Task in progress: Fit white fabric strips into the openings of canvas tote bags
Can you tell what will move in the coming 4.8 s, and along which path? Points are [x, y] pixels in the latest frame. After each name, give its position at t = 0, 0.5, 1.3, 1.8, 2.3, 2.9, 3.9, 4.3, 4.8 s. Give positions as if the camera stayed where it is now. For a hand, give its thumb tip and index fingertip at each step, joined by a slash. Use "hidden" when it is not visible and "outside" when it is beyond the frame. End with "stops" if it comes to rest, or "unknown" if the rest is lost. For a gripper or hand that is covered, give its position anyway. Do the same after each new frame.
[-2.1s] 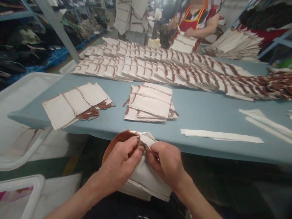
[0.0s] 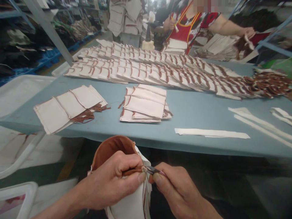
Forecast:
cream canvas bag with brown lining: [128, 192] [129, 187] [131, 170] [126, 168] [131, 158] [132, 158] [119, 191] [126, 192] [132, 184]
pink-handled thread snips: [156, 172] [183, 154] [148, 149] [143, 147] [168, 126] [182, 119] stops
left hand: [142, 174]/[131, 184] [144, 173]/[139, 184] [135, 155]/[131, 157] [129, 153]/[130, 163] [136, 146]/[134, 156] [136, 140]/[137, 149] [115, 161]/[117, 166] [120, 155]/[120, 164] [122, 150]/[121, 159]
right hand: [155, 176]/[153, 191] [182, 153]/[176, 164] [141, 153]/[143, 160] [134, 149]/[137, 158] [169, 128]/[163, 128] [180, 115]/[180, 111] [127, 159]/[129, 165] [132, 155]/[134, 161] [134, 152]/[135, 157]

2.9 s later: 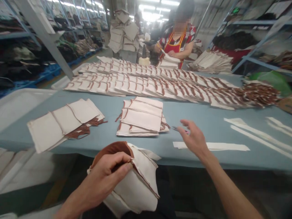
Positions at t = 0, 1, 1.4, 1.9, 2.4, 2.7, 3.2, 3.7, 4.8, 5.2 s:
cream canvas bag with brown lining: [128, 182] outside outside [127, 217] outside outside outside outside outside [115, 216]
left hand: [132, 161]/[133, 172] [108, 189]/[111, 195] [114, 181]/[114, 191] [117, 172]/[115, 184] [107, 197]/[109, 198] [105, 196]/[105, 203] [109, 193]/[109, 196] [115, 204]/[106, 203] [117, 188]/[113, 197] [112, 188]/[110, 197]
right hand: [177, 129]/[177, 124] [121, 186]/[123, 194] [127, 180]/[129, 188] [130, 174]/[131, 181] [109, 201]/[124, 198] [107, 198]/[123, 196] [114, 197]/[129, 193] [109, 205]/[124, 205] [126, 186]/[129, 191] [129, 187]/[132, 192]

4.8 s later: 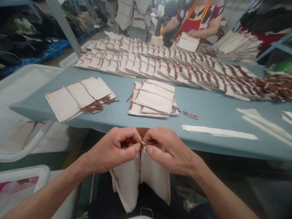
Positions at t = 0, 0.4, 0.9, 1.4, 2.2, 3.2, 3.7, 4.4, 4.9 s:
cream canvas bag with brown lining: [140, 170] [139, 166] [143, 160] [150, 168] [152, 166] [149, 177] [141, 173] [135, 178] [131, 182]
left hand: [139, 147]/[135, 153] [134, 148]/[134, 154] [139, 146]/[137, 153] [142, 148]/[143, 153] [147, 148]/[141, 156] [154, 154]/[138, 160] [138, 149]/[129, 163] [132, 152]/[130, 155] [136, 151]/[133, 158]
right hand: [147, 146]/[149, 150] [150, 148]/[153, 152] [150, 147]/[152, 150] [150, 150]/[156, 151] [159, 152]/[162, 157] [156, 155]/[165, 163] [158, 136]/[166, 147] [152, 134]/[155, 142] [144, 147]/[145, 150]

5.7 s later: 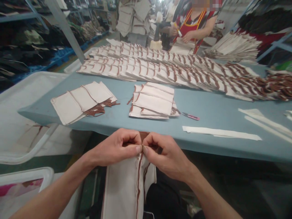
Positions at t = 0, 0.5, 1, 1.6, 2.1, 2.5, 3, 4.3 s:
cream canvas bag with brown lining: [128, 181] [129, 183] [123, 183] [116, 187] [111, 193] [119, 187] [138, 170] [143, 180]
left hand: [141, 151]/[134, 154] [136, 151]/[134, 159] [135, 153]/[132, 160] [136, 160]/[130, 164] [133, 175]/[125, 172] [131, 164]/[128, 166] [137, 151]/[138, 157] [149, 152]/[139, 163]
right hand: [145, 149]/[147, 153] [146, 152]/[144, 153] [144, 151]/[142, 156] [146, 155]/[143, 162] [142, 165]/[143, 168] [144, 159]/[147, 162] [153, 153]/[151, 153] [158, 155]/[156, 161]

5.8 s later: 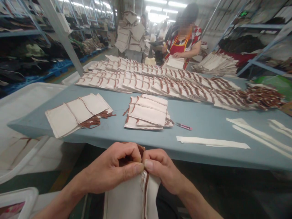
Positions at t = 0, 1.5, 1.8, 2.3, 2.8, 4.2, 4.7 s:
cream canvas bag with brown lining: [131, 192] [134, 200] [133, 201] [132, 194] [129, 198] [128, 188] [128, 193]
left hand: [144, 165]/[130, 171] [142, 174]/[139, 179] [138, 173]/[133, 179] [149, 174]/[135, 170] [143, 166]/[131, 163] [132, 168]/[124, 171] [137, 163]/[128, 175]
right hand: [143, 165]/[151, 175] [154, 167]/[155, 178] [147, 168]/[157, 179] [150, 165]/[156, 178] [151, 163]/[157, 175] [146, 151]/[144, 162] [134, 161]/[144, 164]

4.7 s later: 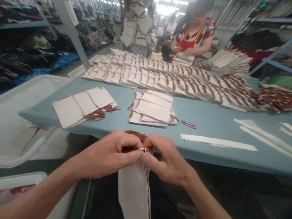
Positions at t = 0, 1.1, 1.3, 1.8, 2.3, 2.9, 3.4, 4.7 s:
cream canvas bag with brown lining: [135, 182] [137, 180] [140, 182] [137, 178] [141, 156] [149, 166] [163, 167] [179, 164]
left hand: [144, 155]/[135, 166] [142, 142]/[131, 158] [144, 143]/[134, 160] [143, 143]/[135, 163] [146, 141]/[142, 159] [149, 144]/[146, 161] [154, 148]/[149, 161] [180, 146]/[177, 152]
right hand: [141, 153]/[150, 157] [141, 149]/[140, 147] [140, 156]/[141, 158] [153, 175]/[156, 180] [150, 148]/[152, 152] [161, 170]/[155, 161] [179, 148]/[177, 151] [187, 133]/[186, 134]

